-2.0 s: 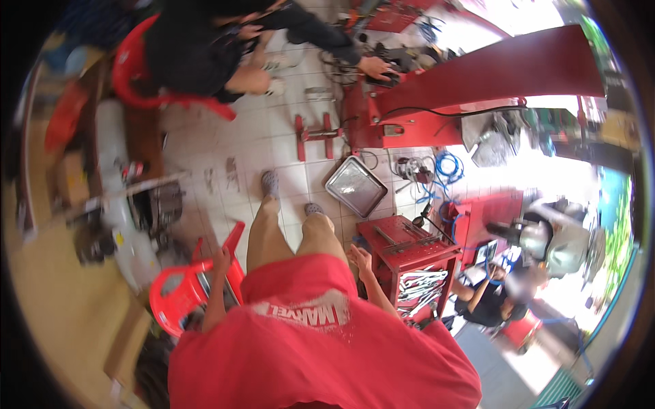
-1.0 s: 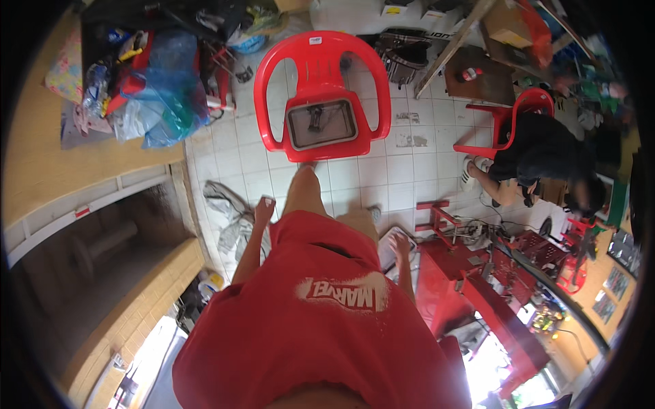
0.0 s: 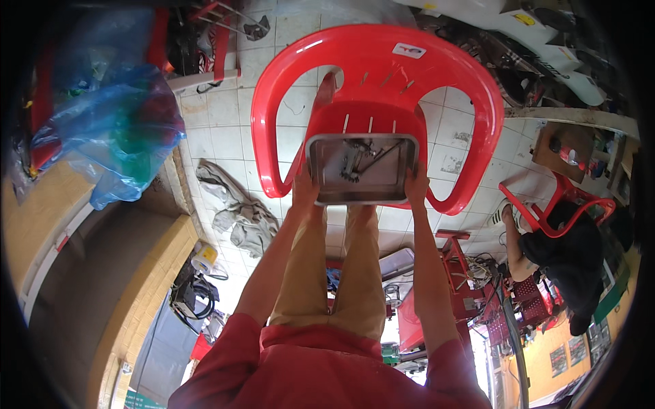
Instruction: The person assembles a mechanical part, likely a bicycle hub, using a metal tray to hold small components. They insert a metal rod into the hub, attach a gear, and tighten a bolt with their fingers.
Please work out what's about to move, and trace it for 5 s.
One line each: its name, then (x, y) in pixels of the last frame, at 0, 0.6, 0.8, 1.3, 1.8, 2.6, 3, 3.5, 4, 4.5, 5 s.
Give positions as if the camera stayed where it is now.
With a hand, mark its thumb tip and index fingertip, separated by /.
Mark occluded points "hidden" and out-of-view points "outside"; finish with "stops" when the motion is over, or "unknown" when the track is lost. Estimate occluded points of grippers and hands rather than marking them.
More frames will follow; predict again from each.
rectangular metal tray: (361, 169) (383, 304) (400, 351) (402, 386) (366, 378) (340, 265) (348, 254) (353, 246) (351, 244) (355, 240) (357, 241)
left hand: (315, 175)/(307, 164) (317, 282)/(306, 270) (369, 331)/(360, 316) (437, 371)/(440, 361) (414, 373)/(420, 364) (382, 268)/(387, 262) (389, 254)/(395, 246) (405, 241)/(408, 236) (400, 234)/(399, 234) (402, 221)/(401, 226) (389, 261)/(395, 257)
right hand: (408, 169)/(415, 161) (424, 308)/(437, 299) (415, 350)/(426, 340) (376, 389)/(379, 383) (320, 376)/(316, 368) (300, 264)/(293, 261) (304, 254)/(298, 252) (308, 251)/(303, 249) (308, 251)/(305, 241) (312, 253)/(308, 242) (311, 248)/(310, 237)

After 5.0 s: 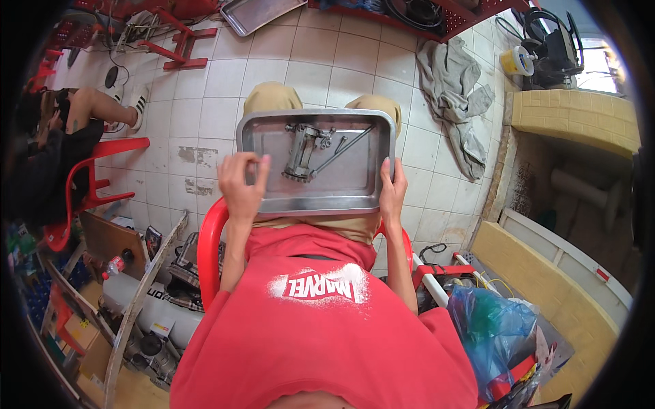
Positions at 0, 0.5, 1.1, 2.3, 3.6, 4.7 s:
metal hub frame with sprocket: (302, 153) (305, 147) (296, 145) (286, 144) (270, 113) (258, 91)
long threaded metal rod: (342, 150) (342, 150) (344, 163) (360, 154) (346, 156) (361, 92)
left hand: (264, 157)/(255, 160) (301, 154)/(289, 155) (293, 158)/(286, 154) (280, 154)/(277, 144) (251, 112)/(272, 98) (250, 92)/(261, 73)
right hand: (386, 159)/(384, 163) (344, 141)/(351, 131) (341, 142)/(348, 138) (338, 162)/(348, 159) (350, 174)/(350, 159) (366, 93)/(376, 96)

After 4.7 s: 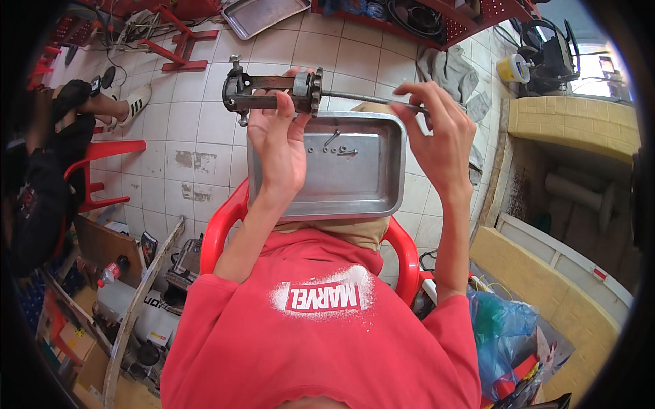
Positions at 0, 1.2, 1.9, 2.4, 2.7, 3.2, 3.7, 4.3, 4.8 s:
metal hub frame with sprocket: (273, 92) (282, 103) (282, 104) (284, 109) (284, 111) (269, 118) (272, 123) stops
long threaded metal rod: (374, 99) (367, 117) (366, 119) (357, 128) (356, 136) (357, 145) (359, 150) stops
left hand: (277, 91)/(284, 73) (289, 106)/(288, 79) (288, 107)/(289, 82) (289, 114)/(285, 86) (290, 116)/(285, 90) (267, 121)/(269, 104) (263, 122)/(276, 106) (260, 123)/(272, 107) (258, 124)/(274, 109)
right hand: (394, 101)/(403, 104) (373, 123)/(384, 114) (367, 122)/(378, 117) (360, 133)/(364, 135) (357, 137)/(358, 133) (444, 265)/(444, 237) (462, 309)/(465, 283) (446, 317)/(447, 293) (443, 310)/(446, 285)

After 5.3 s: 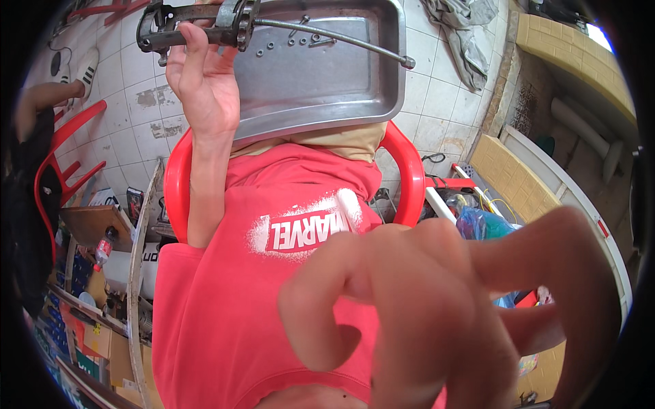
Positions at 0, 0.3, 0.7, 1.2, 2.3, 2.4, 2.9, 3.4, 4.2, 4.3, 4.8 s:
metal hub frame with sprocket: (198, 26) (203, 18) (203, 25) (212, 38) (224, 39) (223, 34) outside outside outside stops
long threaded metal rod: (336, 36) (344, 38) (330, 37) (343, 40) (344, 52) (339, 46) outside outside outside outside outside
left hand: (174, 30)/(204, 6) (175, 30)/(202, 4) (193, 28)/(211, 1) (247, 68)/outside (280, 78)/outside (268, 71)/outside (157, 10)/outside outside outside (156, 5)/outside (191, 11)/outside
right hand: (487, 364)/(515, 345) (519, 333)/(576, 281) (366, 59)/(384, 24) (343, 45)/(345, 35) (326, 41)/(327, 49) (325, 39)/(326, 47) outside outside outside outside outside

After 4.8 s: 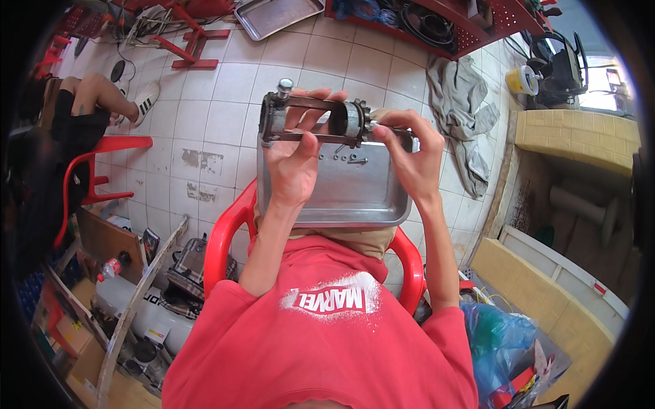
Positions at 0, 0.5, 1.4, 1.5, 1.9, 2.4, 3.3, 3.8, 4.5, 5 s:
rectangular metal tray: (336, 174) (336, 174) (336, 174) (336, 174) (336, 174) (336, 174) (336, 174) (345, 165) (349, 188) (349, 188)
metal hub frame with sprocket: (313, 120) (325, 129) (313, 96) (310, 95) (312, 95) (324, 92) (312, 139) (297, 110) (298, 141) (325, 139)
long threaded metal rod: (389, 128) (391, 131) (383, 115) (387, 112) (385, 111) (408, 108) (404, 138) (395, 110) (409, 143) (402, 153)
left hand: (312, 138)/(304, 87) (331, 157)/(318, 94) (304, 83)/(307, 78) (301, 81)/(305, 77) (300, 81)/(304, 78) (289, 78)/(319, 69) (324, 161)/(302, 125) (305, 131)/(281, 99) (309, 164)/(281, 121) (336, 170)/(311, 115)
right hand: (381, 119)/(382, 122) (383, 124)/(380, 130) (376, 100)/(385, 104) (376, 103)/(385, 104) (382, 102)/(388, 108) (387, 105)/(400, 106) (426, 134)/(436, 121) (407, 151)/(414, 138) (448, 171)/(470, 162) (406, 158)/(415, 153)

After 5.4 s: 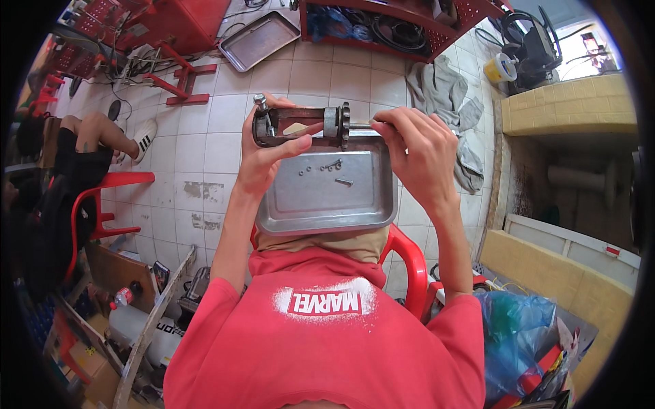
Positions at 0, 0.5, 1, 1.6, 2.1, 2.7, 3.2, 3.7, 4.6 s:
metal hub frame with sprocket: (301, 126) (313, 128) (316, 134) (314, 138) (304, 135) (302, 133) (303, 106) (305, 114) (310, 127)
long threaded metal rod: (368, 127) (376, 131) (381, 135) (378, 136) (371, 134) (369, 133) (375, 107) (379, 121) (382, 132)
left hand: (308, 143)/(288, 110) (324, 151)/(298, 109) (329, 159)/(302, 114) (327, 163)/(300, 118) (317, 158)/(288, 117) (314, 155)/(286, 115) (309, 114)/(290, 88) (308, 117)/(289, 90) (320, 152)/(291, 102)
right hand: (374, 126)/(385, 127) (380, 131)/(390, 134) (383, 133)/(391, 132) (381, 135)/(389, 135) (375, 129)/(383, 132) (371, 132)/(377, 129) (373, 107)/(380, 110) (369, 115)/(374, 115) (371, 129)/(378, 127)

